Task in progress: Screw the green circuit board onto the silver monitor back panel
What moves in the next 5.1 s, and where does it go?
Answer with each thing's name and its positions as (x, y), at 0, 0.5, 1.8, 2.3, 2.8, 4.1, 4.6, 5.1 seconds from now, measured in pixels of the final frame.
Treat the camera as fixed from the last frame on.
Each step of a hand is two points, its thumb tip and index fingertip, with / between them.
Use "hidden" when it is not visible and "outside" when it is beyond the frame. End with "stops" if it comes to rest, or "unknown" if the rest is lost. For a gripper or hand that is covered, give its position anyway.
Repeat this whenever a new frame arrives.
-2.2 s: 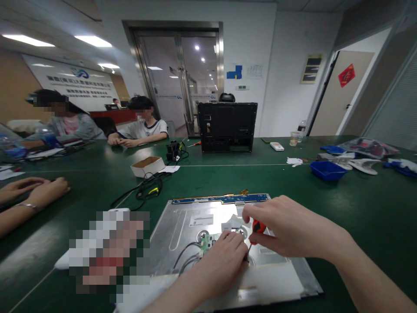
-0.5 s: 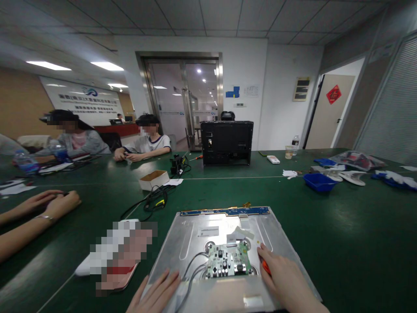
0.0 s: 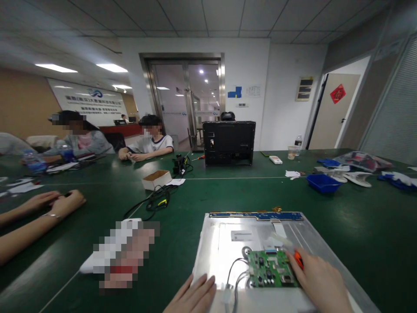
silver monitor back panel: (266, 258) (297, 255) (320, 242) (325, 226) stops
green circuit board: (271, 269) (271, 269) (271, 269) (271, 269) hidden (352, 229) stops
orange and black screwdriver: (298, 258) (327, 249) (374, 253) (376, 243) hidden (364, 236) hidden hidden
right hand: (290, 253)/(293, 260) (318, 246)/(316, 252) (368, 258)/(366, 259) (369, 239)/(365, 246) unknown

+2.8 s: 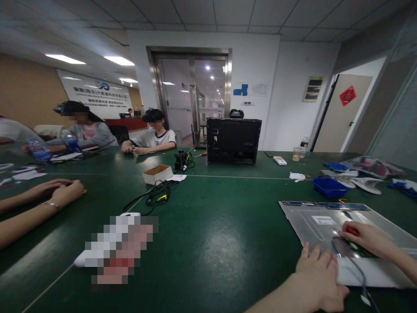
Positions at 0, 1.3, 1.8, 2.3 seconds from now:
left hand: (349, 293)/(336, 257) (356, 286)/(342, 252) stops

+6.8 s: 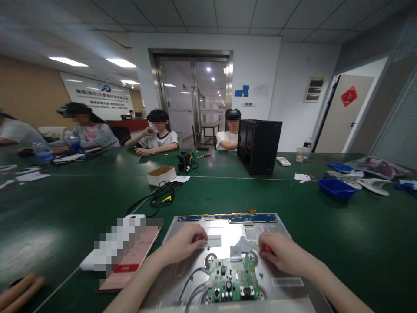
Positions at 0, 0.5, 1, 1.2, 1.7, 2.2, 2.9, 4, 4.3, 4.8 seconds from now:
green circuit board: (233, 279) (233, 279) (233, 279) (233, 279) (233, 279) (233, 279) (233, 279) (233, 279) (230, 280) (232, 256)
orange and black screwdriver: (266, 248) (269, 264) (267, 265) (266, 263) (264, 259) (230, 230) (248, 217) hidden hidden (259, 261)
left hand: (205, 241)/(206, 244) (207, 251)/(208, 254) (191, 278)/(194, 272) (188, 286)/(193, 280) (200, 259)/(200, 260) (207, 245)/(210, 247) (209, 240)/(208, 243) (207, 249)/(206, 249) (206, 255)/(205, 253) (202, 259)/(207, 257)
right hand: (266, 252)/(263, 257) (268, 276)/(260, 276) (264, 270)/(258, 275) (264, 268)/(259, 273) (263, 264)/(258, 268) (228, 236)/(224, 239) (245, 223)/(241, 221) (251, 255)/(239, 251) (261, 290)/(242, 276) (253, 260)/(251, 266)

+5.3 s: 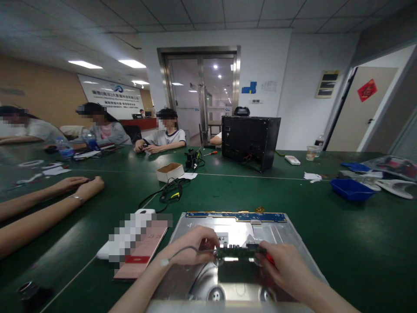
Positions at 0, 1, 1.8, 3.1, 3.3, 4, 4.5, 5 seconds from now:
green circuit board: (238, 253) (240, 277) (252, 276) stops
orange and black screwdriver: (268, 258) (276, 257) (299, 247) (246, 214) (247, 222) (250, 229) stops
left hand: (214, 260)/(217, 255) (218, 282)/(222, 260) (215, 233)/(214, 234) (221, 232)/(222, 232) (221, 232)/(222, 234) (223, 239)/(223, 242) (227, 250)/(226, 252) (227, 257)/(227, 256)
right hand: (259, 256)/(258, 260) (266, 281)/(254, 254) (285, 225)/(274, 239) (253, 197)/(251, 209) (254, 202)/(251, 215) (256, 208)/(254, 223) stops

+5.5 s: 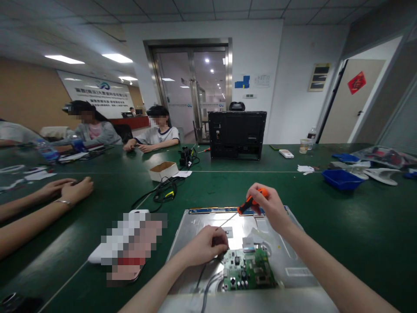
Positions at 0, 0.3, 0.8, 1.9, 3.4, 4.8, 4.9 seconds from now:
orange and black screwdriver: (246, 205) (245, 216) (247, 220) (230, 223) stops
right hand: (248, 190)/(250, 202) (227, 210)/(246, 219) (231, 228)/(246, 229) (224, 225)/(229, 222) (228, 229)/(222, 220) (230, 230)/(226, 222) (228, 231)/(227, 223)

